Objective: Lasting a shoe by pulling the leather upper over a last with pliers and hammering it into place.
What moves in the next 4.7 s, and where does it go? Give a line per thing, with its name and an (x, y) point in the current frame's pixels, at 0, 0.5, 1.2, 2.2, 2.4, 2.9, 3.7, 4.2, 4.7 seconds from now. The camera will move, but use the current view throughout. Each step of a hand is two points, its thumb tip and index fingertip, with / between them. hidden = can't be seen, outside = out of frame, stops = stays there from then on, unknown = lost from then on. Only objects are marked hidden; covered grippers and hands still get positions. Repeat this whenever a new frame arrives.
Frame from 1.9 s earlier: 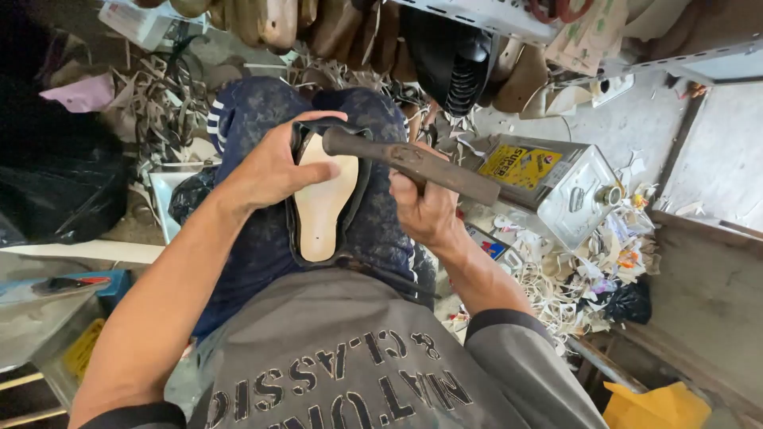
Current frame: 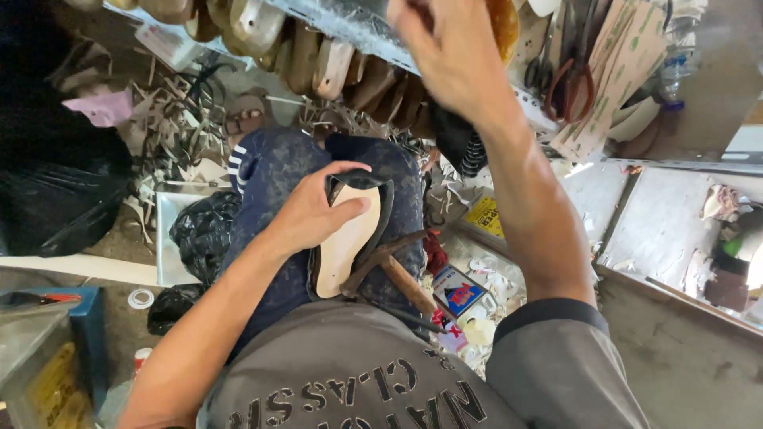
wooden-handled hammer: (393, 268) (393, 268) (393, 268) (475, 252) (431, 205) (470, 205) (455, 235) (469, 256) (421, 228)
left hand: (364, 198)/(370, 172) (371, 215)/(375, 177) (372, 208)/(373, 170) (370, 211)/(381, 179) (370, 208)/(372, 171) (360, 184)/(368, 178) (376, 219)/(377, 183) (377, 217)/(379, 183) (377, 210)/(377, 172)

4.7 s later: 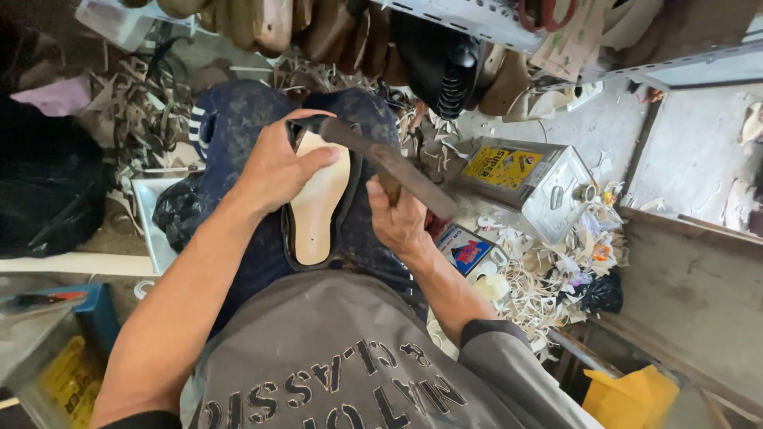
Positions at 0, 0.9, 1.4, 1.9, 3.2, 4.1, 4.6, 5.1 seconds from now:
black leather shoe on a wooden last: (320, 193) (314, 163) (297, 164) (317, 153) (323, 155) (328, 134) (329, 133) (332, 148)
wooden-handled hammer: (389, 170) (509, 46) stops
metal lasting pliers: (372, 271) (372, 271) (401, 279) (376, 226) (382, 208) (374, 169) (373, 171) (373, 197)
left hand: (334, 155)/(331, 114) (291, 218)/(274, 136) (251, 212)/(202, 147) (335, 179)/(327, 115) (338, 180)/(340, 126) (336, 153)/(348, 107) (343, 154)/(351, 106) (347, 182)/(348, 121)
right hand: (367, 172)/(377, 159) (428, 204)/(428, 201) (409, 263)/(391, 250) (379, 240)/(383, 206) (389, 237)/(394, 205) (371, 194)/(376, 174) (371, 193)/(374, 174) (369, 214)/(372, 198)

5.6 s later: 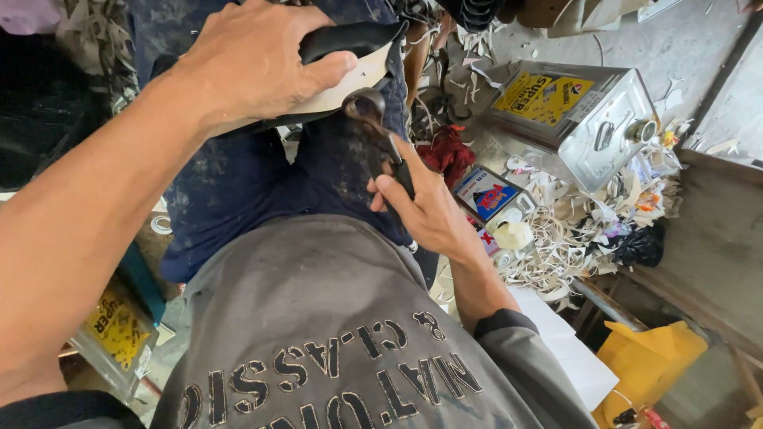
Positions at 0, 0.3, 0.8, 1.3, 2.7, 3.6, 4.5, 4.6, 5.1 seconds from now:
black leather shoe on a wooden last: (322, 66) (319, 69) (244, 48) (260, 94) (277, 137) (257, 70) (239, 35) (237, 30) (251, 51)
metal lasting pliers: (384, 137) (363, 93) (460, 112) (317, 173) (330, 211) (305, 154) (298, 125) (299, 121) (290, 129)
left hand: (341, 64)/(330, 25) (330, 92)/(322, 35) (274, 82)/outside (221, 137)/(194, 90) (251, 185)/(229, 156) (228, 123)/(199, 82) (204, 87)/(182, 48) stops
right hand: (382, 176)/(380, 136) (381, 145)/(383, 98) (426, 146)/(438, 111) (322, 206)/(317, 171) (333, 245)/(334, 217) (319, 193)/(322, 185) (303, 153)/(299, 133) (302, 149)/(300, 129) (299, 160)/(304, 142)

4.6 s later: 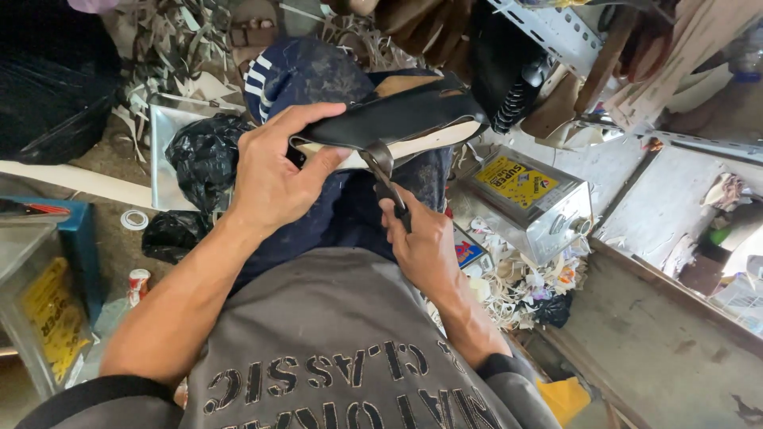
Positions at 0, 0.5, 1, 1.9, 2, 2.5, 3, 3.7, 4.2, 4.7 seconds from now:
black leather shoe on a wooden last: (391, 117) (388, 130) (386, 118) (394, 137) (401, 137) (390, 135) (391, 135) (393, 181) stops
metal lasting pliers: (387, 182) (382, 189) (378, 172) (367, 207) (371, 207) (399, 201) (366, 180) (574, 295) (450, 215) (445, 209)
left hand: (342, 144)/(341, 112) (335, 144)/(331, 111) (333, 139)/(330, 101) (361, 175)/(343, 120) (362, 169)/(346, 119) (351, 156)/(344, 117) (343, 169)/(347, 119) (333, 189)/(327, 136) (384, 219)/(399, 168) (380, 220)/(399, 168)
right hand: (387, 206)/(384, 187) (385, 216)/(386, 199) (375, 197)/(379, 175) (367, 215)/(363, 206) (370, 215)/(366, 215) (396, 227)/(410, 198) (390, 205)/(387, 191) (465, 275)/(506, 262) (449, 196)/(439, 195) (444, 193)/(435, 190)

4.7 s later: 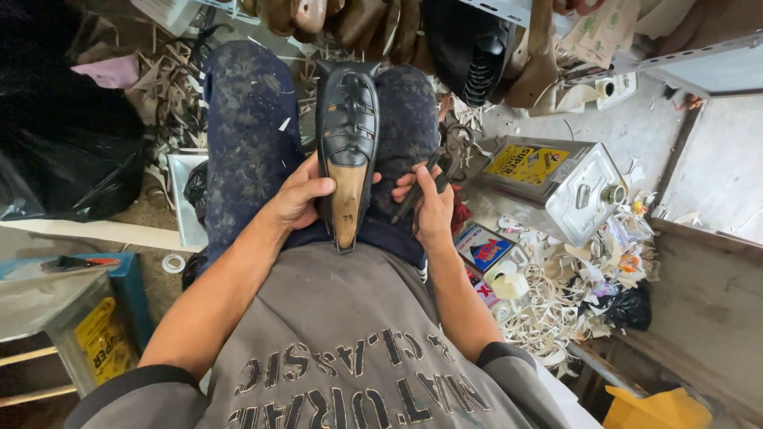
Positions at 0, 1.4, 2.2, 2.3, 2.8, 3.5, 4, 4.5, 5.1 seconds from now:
black leather shoe on a wooden last: (347, 153) (324, 145) (327, 146) (334, 154) (338, 168) (392, 128) (388, 149) (376, 171) (364, 198)
metal lasting pliers: (426, 182) (440, 174) (441, 175) (439, 174) (440, 173) (402, 239) stops
left hand: (340, 186)/(354, 139) (270, 113)/(340, 98) (278, 115)/(351, 104) (285, 121)/(360, 112) (294, 137)/(368, 123) (406, 160)/(384, 92) (406, 180)/(408, 120) (374, 205)/(369, 122) (373, 231)/(339, 155)
right hand: (423, 169)/(415, 169) (426, 166)/(415, 164) (425, 166)/(415, 164) (425, 166)/(416, 164) (425, 166)/(415, 164) (425, 235)/(419, 214) (422, 166)/(424, 149) (408, 150)/(386, 134) (402, 160)/(378, 159)

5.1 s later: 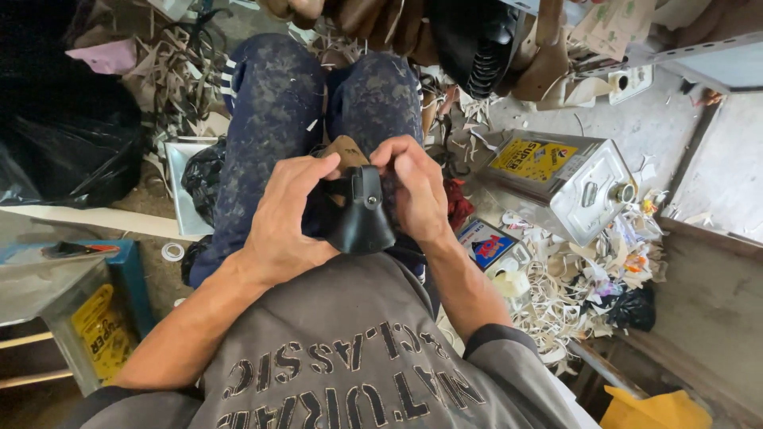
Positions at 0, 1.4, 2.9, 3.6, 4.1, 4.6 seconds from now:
black leather shoe on a wooden last: (358, 200) (345, 173) (331, 183) (361, 134) (368, 119) (398, 181)
metal lasting pliers: (395, 243) (395, 243) (384, 223) (435, 176) (417, 208) (443, 260)
left hand: (365, 234)/(331, 156) (323, 90)/(308, 148) (306, 156)/(313, 103) (364, 165)/(323, 78) (395, 157)/(346, 38) (409, 189)/(398, 126)
right hand: (398, 162)/(373, 159) (349, 74)/(365, 136) (393, 228)/(405, 215) (419, 195)/(410, 192) (418, 238)/(401, 203) (445, 288)/(425, 286)

